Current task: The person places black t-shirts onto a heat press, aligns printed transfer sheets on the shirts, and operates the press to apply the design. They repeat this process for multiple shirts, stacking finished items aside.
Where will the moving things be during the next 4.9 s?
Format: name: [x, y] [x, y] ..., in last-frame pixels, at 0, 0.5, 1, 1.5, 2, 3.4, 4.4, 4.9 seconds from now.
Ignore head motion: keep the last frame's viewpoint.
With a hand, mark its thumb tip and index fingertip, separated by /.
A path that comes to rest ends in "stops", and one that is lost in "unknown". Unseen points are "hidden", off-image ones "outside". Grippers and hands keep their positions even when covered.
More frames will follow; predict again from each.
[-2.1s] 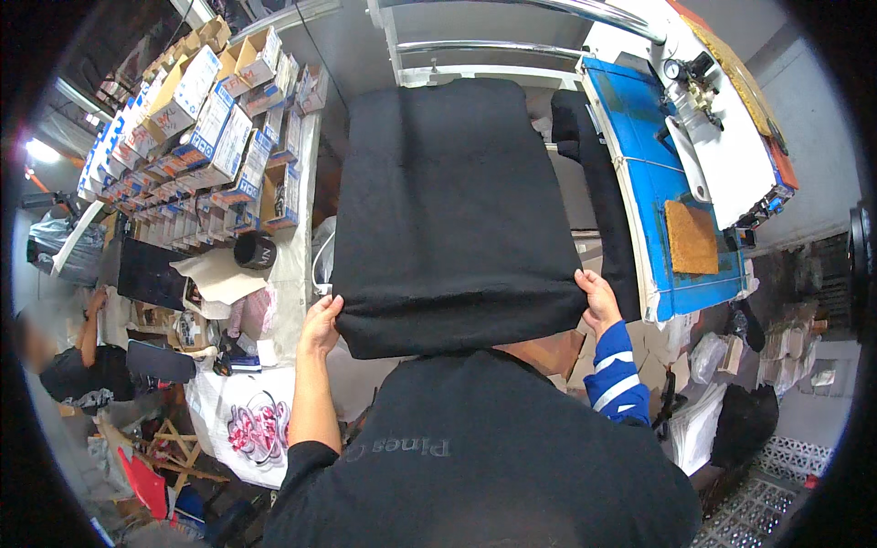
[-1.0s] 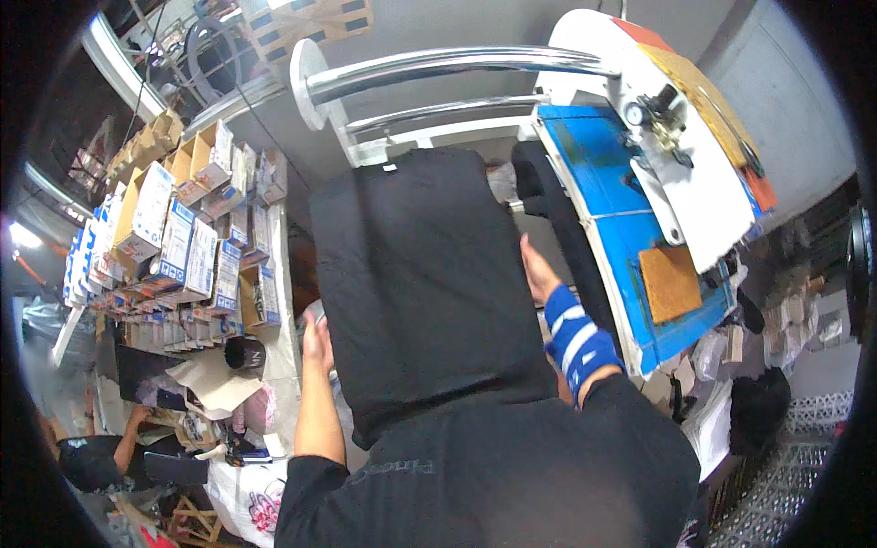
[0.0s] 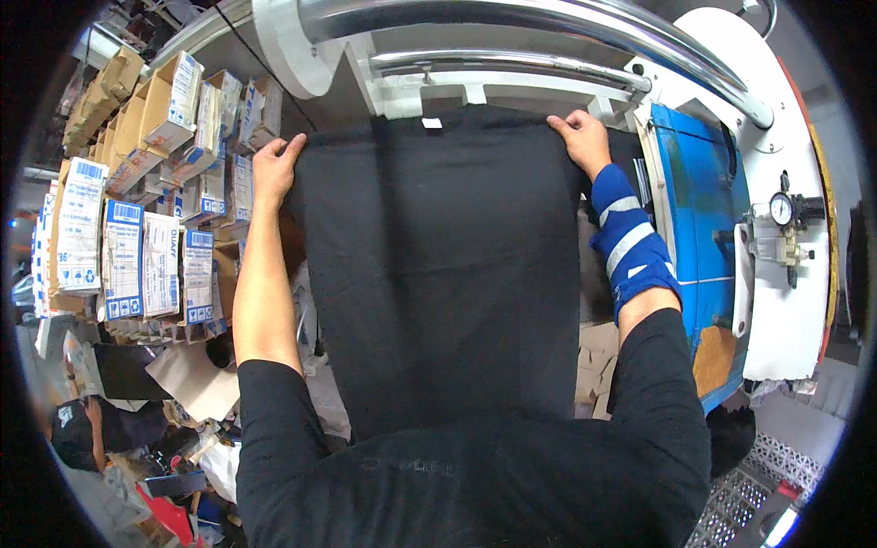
black t-shirt: [441, 267] [446, 274] [445, 276] [439, 268] [439, 270] [452, 300] [457, 320] [450, 315]
left hand: [303, 133]/[292, 155] [418, 188]/[408, 155] [292, 246]/[332, 246] [279, 203]/[291, 192] [291, 200]/[299, 191] [339, 399]/[347, 393] [325, 402]/[334, 392] [341, 398]/[346, 392]
right hand: [546, 118]/[566, 129] [460, 181]/[473, 146] [585, 195]/[547, 195] [584, 175]/[592, 171] [582, 179]/[585, 185] [589, 358]/[578, 357] stops

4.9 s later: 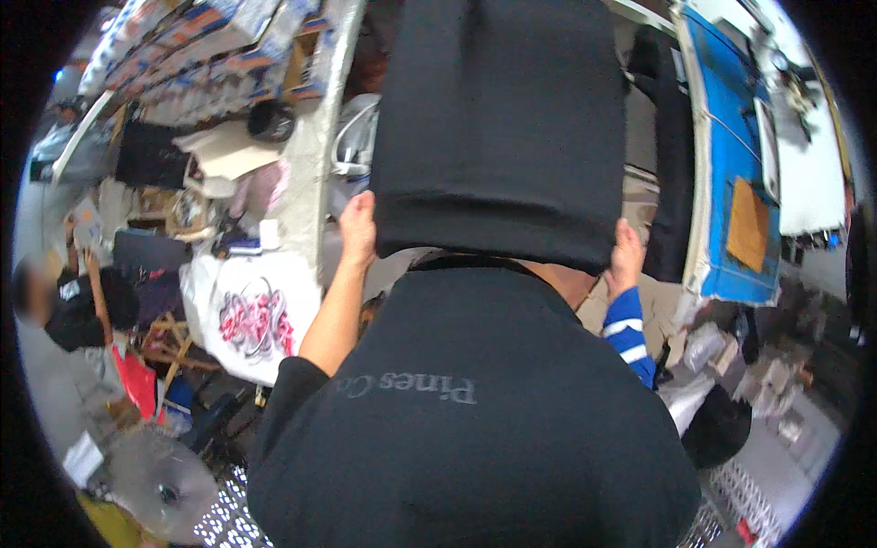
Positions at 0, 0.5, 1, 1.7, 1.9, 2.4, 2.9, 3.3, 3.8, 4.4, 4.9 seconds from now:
black t-shirt: [500, 123] [502, 115] [506, 110] [502, 96] stops
small pink logo transfer: hidden hidden hidden hidden hidden hidden [269, 190] [264, 197] [334, 168] [514, 133] [543, 102]
left hand: [366, 193]/[373, 194] [371, 183]/[359, 171] [447, 271]/[476, 244] [396, 10]/[421, 20] [396, 24]/[404, 35] [290, 196]/[287, 194] [284, 186]/[283, 186] [276, 192]/[274, 195] [318, 174]/[318, 173] [515, 147]/[499, 125] [534, 88]/[526, 86]
right hand: [622, 220]/[611, 219] [630, 210]/[637, 214] [537, 282]/[537, 251] [616, 40]/[593, 48] [625, 51]/[619, 55] [577, 157]/[588, 132] [575, 152]/[587, 130] [573, 150]/[585, 127] [559, 153]/[567, 128] [527, 160]/[523, 161] [560, 105]/[558, 108]

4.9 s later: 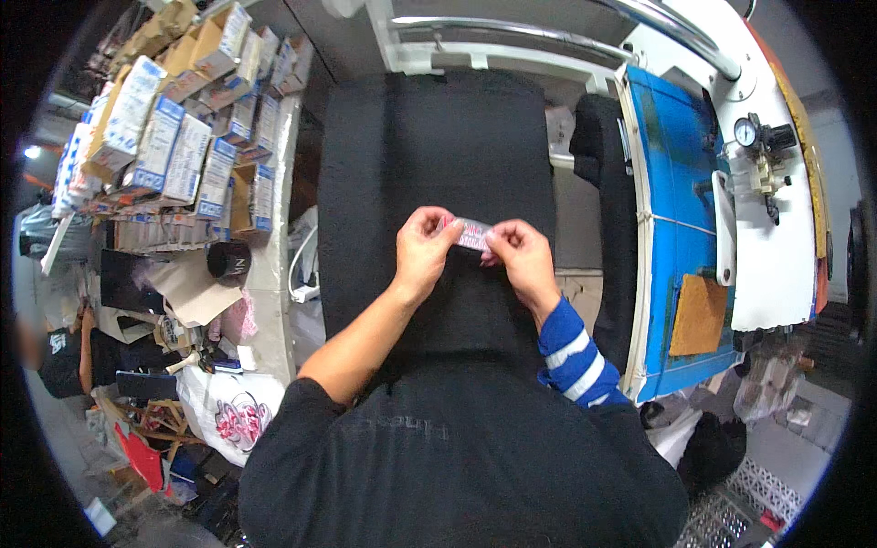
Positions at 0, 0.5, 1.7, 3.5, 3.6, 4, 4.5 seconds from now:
small pink logo transfer: [470, 234] [500, 205] [489, 142] stops
left hand: [459, 223]/[451, 219] [443, 98]/[450, 93] [472, 176]/[466, 147] [463, 174]/[464, 153] stops
right hand: [488, 234]/[488, 234] [521, 207]/[524, 208] [504, 171]/[520, 147] [499, 182]/[513, 158] stops

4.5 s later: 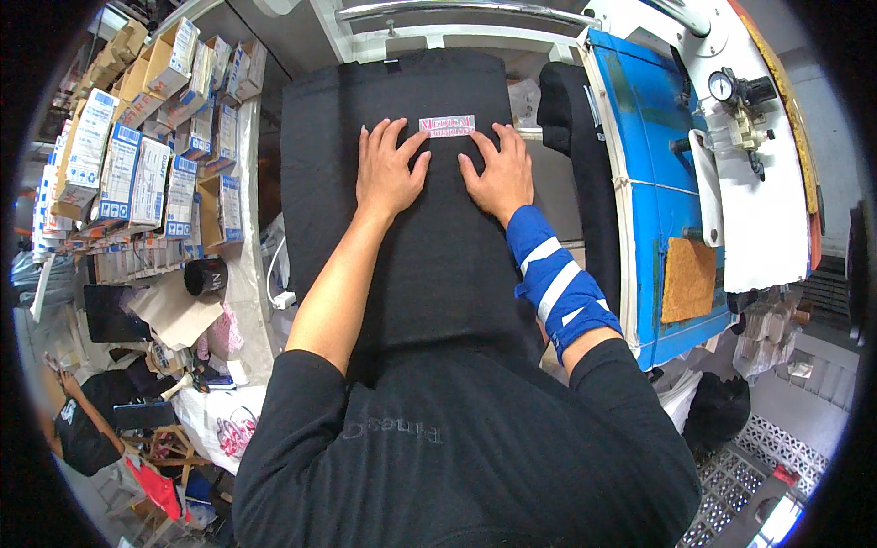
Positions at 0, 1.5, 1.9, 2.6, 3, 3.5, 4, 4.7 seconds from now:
blue and white heat press head: [692, 184] [694, 181] [694, 182] [698, 182] [699, 182] [691, 195] [616, 240] [483, 291]
right hand: [466, 158]/[477, 133] [743, 269]/[742, 264] [743, 269]/[741, 264] [744, 268]/[742, 262] [742, 268]/[741, 260] [734, 276]/[728, 273] [623, 325]/[694, 311] [597, 300]/[637, 274]

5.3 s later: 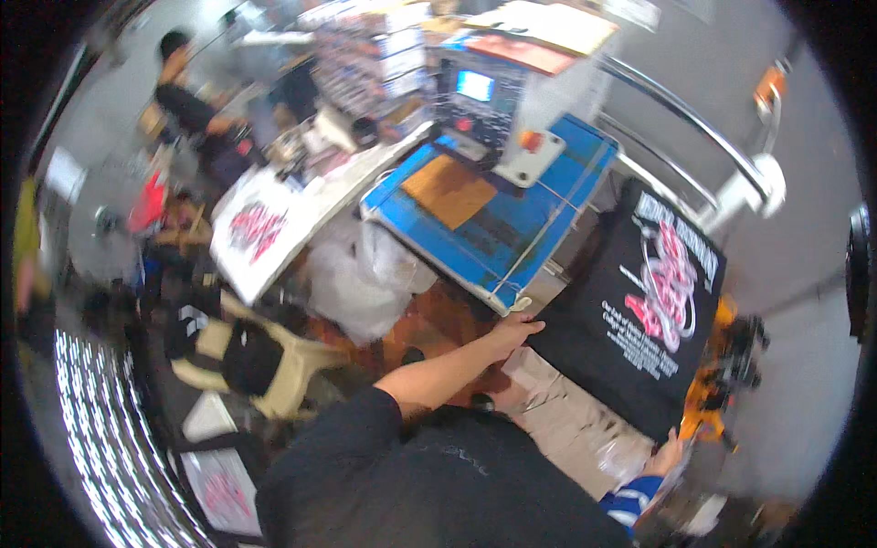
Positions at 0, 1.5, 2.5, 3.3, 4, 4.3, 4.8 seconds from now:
black printed t-shirt: [644, 301] outside outside outside outside hidden hidden
black printed t-shirt: [219, 479] [219, 479] [219, 479] [219, 479] [245, 492] [255, 492] [230, 469]
large translucent transfer film: [222, 489] [222, 489] [244, 487] [242, 404] [352, 277] [412, 331] [365, 315]
left hand: [543, 322]/[545, 326] outside [305, 527]/[298, 538] [265, 524]/[261, 537] [245, 541]/outside [231, 525]/[233, 530] [218, 466]/[215, 471]
right hand: [677, 422]/[675, 417] outside [251, 489]/[250, 487] [200, 371]/[198, 367] [400, 307]/[403, 303] [467, 366]/[464, 367] [390, 344]/[411, 334]

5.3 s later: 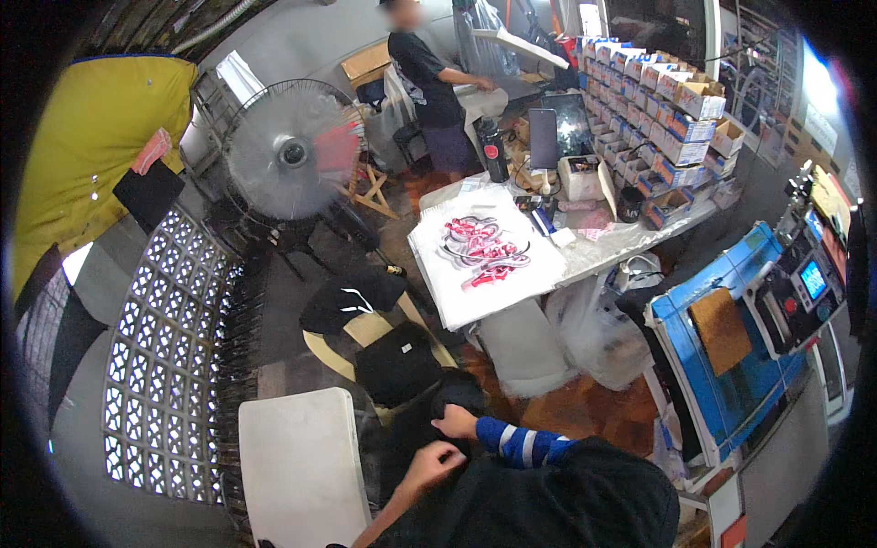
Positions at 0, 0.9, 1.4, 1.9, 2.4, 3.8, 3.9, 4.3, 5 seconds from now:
blue and white heat press head: [761, 308] [761, 308] [761, 308] [761, 308] [761, 308] [779, 298] [780, 302] [811, 395] hidden
black printed t-shirt: [418, 438] outside hidden hidden [772, 478] hidden hidden hidden hidden
left hand: [455, 453]/[450, 451] [590, 541]/[603, 533] [684, 529]/[691, 521] [840, 364]/[837, 354] [812, 341]/[807, 341] [758, 334]/[749, 306] [759, 341]/[753, 312] [787, 491]/[804, 466] [597, 357]/[591, 356]
right hand: [426, 424]/[440, 421] outside unknown

